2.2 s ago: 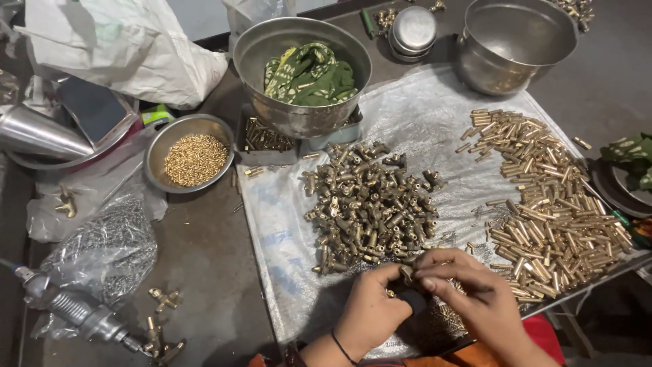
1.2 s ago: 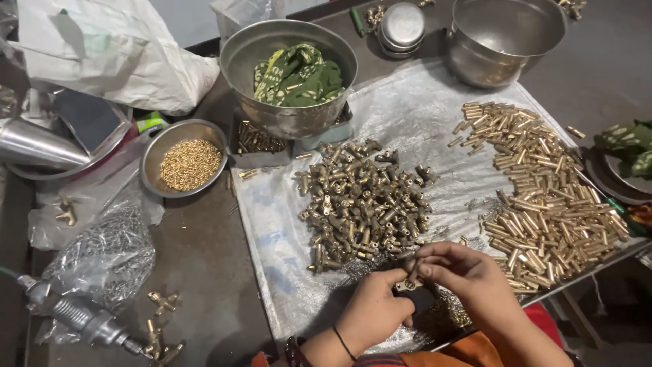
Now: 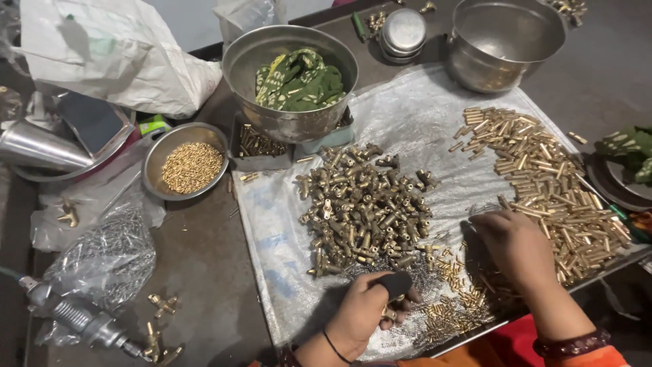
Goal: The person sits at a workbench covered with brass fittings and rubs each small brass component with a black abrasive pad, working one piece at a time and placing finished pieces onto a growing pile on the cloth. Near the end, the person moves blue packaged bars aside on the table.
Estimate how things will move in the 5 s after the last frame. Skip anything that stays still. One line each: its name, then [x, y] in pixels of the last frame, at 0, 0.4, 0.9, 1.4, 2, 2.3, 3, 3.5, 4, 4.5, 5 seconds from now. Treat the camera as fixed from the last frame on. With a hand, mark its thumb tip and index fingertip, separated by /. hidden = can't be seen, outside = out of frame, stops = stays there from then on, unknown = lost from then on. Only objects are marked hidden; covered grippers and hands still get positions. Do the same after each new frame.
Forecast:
handful of brass fittings: [395, 306] [389, 297] [385, 298] [388, 304] [387, 304] [390, 304] [400, 281] [401, 282] [398, 287] [403, 287] [410, 289]
left hand: [399, 279]/[414, 295] [390, 260]/[409, 290] [384, 258]/[396, 275] [392, 278]/[405, 287] [392, 271]/[404, 285] [399, 271]/[407, 291] [405, 295]/[418, 286] [405, 300]/[420, 290] [407, 308]/[419, 293] [413, 301]/[426, 291] [412, 311]/[421, 293]
right hand: [478, 227]/[475, 217] [462, 229]/[464, 218] [411, 290]/[405, 275] [412, 292]/[417, 280] [436, 260]/[440, 246] [436, 249]/[444, 240] [451, 230]/[446, 219] [442, 238]/[448, 224] [413, 290]/[412, 281] [490, 238]/[493, 224] [470, 251]/[464, 240]

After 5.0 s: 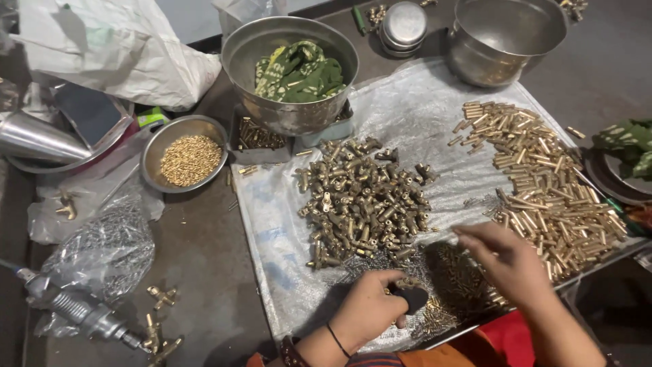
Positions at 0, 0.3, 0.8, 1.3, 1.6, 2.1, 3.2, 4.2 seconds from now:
handful of brass fittings: [407, 282] [401, 283] [398, 318] [385, 312] [382, 301] [374, 290] [358, 292] hidden
small brass tube: [455, 232] [416, 278] hidden hidden hidden hidden hidden hidden
left hand: [409, 305]/[418, 286] [408, 302]/[417, 288] [412, 309]/[420, 309] [404, 281]/[416, 297] [389, 269]/[404, 280] [376, 256]/[393, 271] [352, 264]/[371, 276] [320, 277]/[317, 260]
right hand: [467, 246]/[461, 235] [433, 283]/[421, 272] [424, 295]/[414, 287] [456, 245]/[447, 231] [437, 235]/[436, 226] [417, 267]/[409, 253] [422, 279]/[419, 271] [477, 271]/[476, 259]

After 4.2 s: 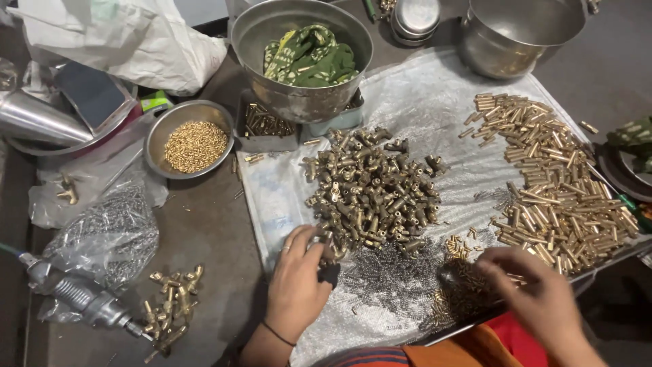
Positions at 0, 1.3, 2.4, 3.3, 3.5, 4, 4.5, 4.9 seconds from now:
brass valve fitting: hidden [390, 293] [404, 277] [396, 310] [396, 287] [411, 290] [407, 297] [402, 298]
left hand: [327, 271]/[325, 253] [389, 318]/[405, 300] [401, 299]/[416, 272] [397, 325]/[403, 319] [398, 307]/[407, 295] [405, 313]/[421, 291] [415, 319]/[419, 311] [409, 298]/[410, 312]
right hand: [487, 269]/[486, 257] [433, 247]/[427, 233] [431, 282]/[426, 267] [497, 232]/[505, 220] [495, 233]/[505, 224] [436, 276]/[435, 273] [421, 288]/[424, 284] [413, 304]/[414, 287]

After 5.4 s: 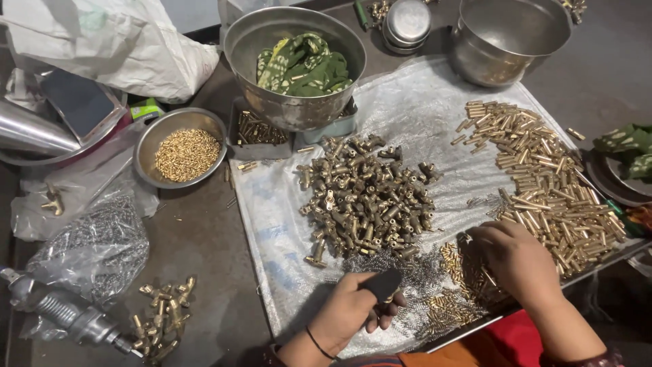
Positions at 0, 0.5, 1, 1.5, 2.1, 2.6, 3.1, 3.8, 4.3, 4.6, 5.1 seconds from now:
brass valve fitting: [389, 304] [379, 289] [382, 289] hidden hidden hidden hidden hidden hidden hidden hidden
brass valve fitting: hidden hidden hidden hidden [321, 248] [373, 298] [353, 280] [349, 303] [342, 284] stops
left hand: [384, 290]/[397, 304] [376, 264]/[391, 298] [369, 277]/[380, 283] [340, 263]/[348, 253] [318, 264]/[325, 240] [370, 307]/[369, 280] [367, 291]/[371, 298] [344, 322]/[354, 301] [353, 303]/[361, 288] [347, 299]/[358, 280] [350, 305]/[361, 286]
right hand: [483, 245]/[474, 232] [453, 253]/[446, 240] [394, 296]/[395, 284] [391, 312]/[394, 300] [427, 261]/[429, 252] [429, 254]/[424, 243] [432, 251]/[432, 235] [367, 309]/[354, 297] [440, 239]/[432, 221] [501, 237]/[505, 223] [443, 236]/[444, 220]

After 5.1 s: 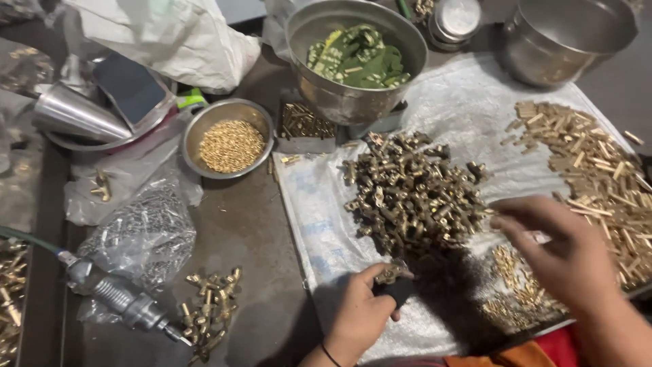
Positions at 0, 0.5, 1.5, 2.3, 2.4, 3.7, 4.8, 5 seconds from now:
brass valve fitting: [391, 274] [402, 290] [374, 297] [378, 294] [384, 294] hidden hidden hidden
left hand: [399, 300]/[409, 281] [398, 313]/[406, 286] [378, 258]/[394, 279] [371, 255]/[393, 287] [375, 259]/[395, 284] [388, 271]/[401, 280] [397, 283]/[397, 272] [385, 298]/[378, 242]
right hand: [503, 236]/[503, 219] [422, 273]/[412, 272] [422, 317]/[410, 300] [422, 288]/[419, 275] [416, 292]/[414, 279] [445, 240]/[445, 233] [461, 221]/[454, 203] [400, 285]/[390, 271]

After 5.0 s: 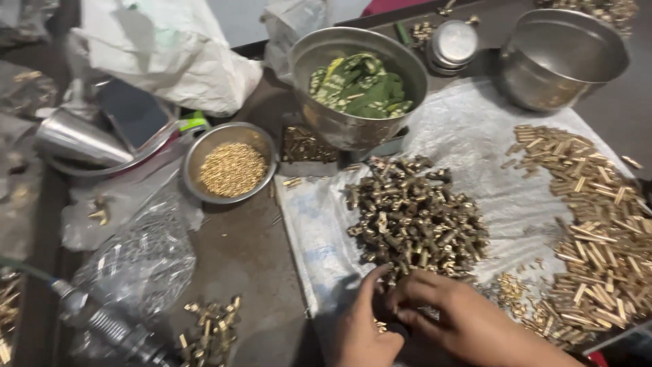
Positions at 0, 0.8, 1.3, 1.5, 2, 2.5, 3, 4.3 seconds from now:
brass valve fitting: [387, 291] [380, 303] [332, 285] [333, 287] [305, 302] [294, 329] [286, 350] [306, 335]
left hand: [390, 328]/[380, 268] [389, 319]/[392, 283] [340, 305]/[350, 274] [335, 307]/[341, 279] [311, 320]/[314, 297] unknown
right hand: [405, 317]/[394, 301] [391, 320]/[379, 289] [381, 323]/[372, 288] [369, 331]/[361, 301] [370, 330]/[363, 308] [354, 343]/[339, 318] [382, 332]/[372, 310] [419, 319]/[420, 301]

